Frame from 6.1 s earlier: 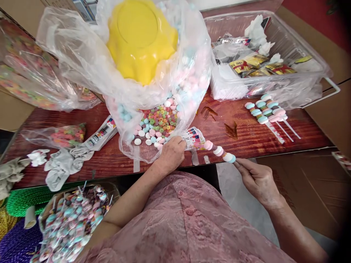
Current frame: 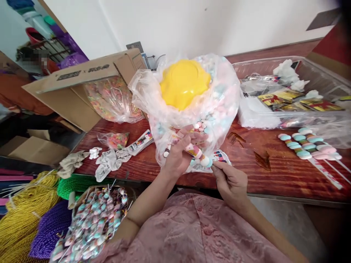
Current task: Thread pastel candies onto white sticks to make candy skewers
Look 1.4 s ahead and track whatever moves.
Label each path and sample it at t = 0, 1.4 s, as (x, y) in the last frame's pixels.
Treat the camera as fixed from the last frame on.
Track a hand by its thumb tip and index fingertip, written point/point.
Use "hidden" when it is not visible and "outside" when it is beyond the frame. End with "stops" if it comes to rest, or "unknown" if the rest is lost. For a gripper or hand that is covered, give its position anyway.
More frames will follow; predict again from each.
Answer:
pastel candy skewer: (196, 152) (180, 156)
clear printed candy wrapper: (188, 144) (173, 150)
left hand: (189, 135)/(195, 135) (170, 136)/(177, 151)
right hand: (214, 168)/(208, 166) (191, 167)/(190, 170)

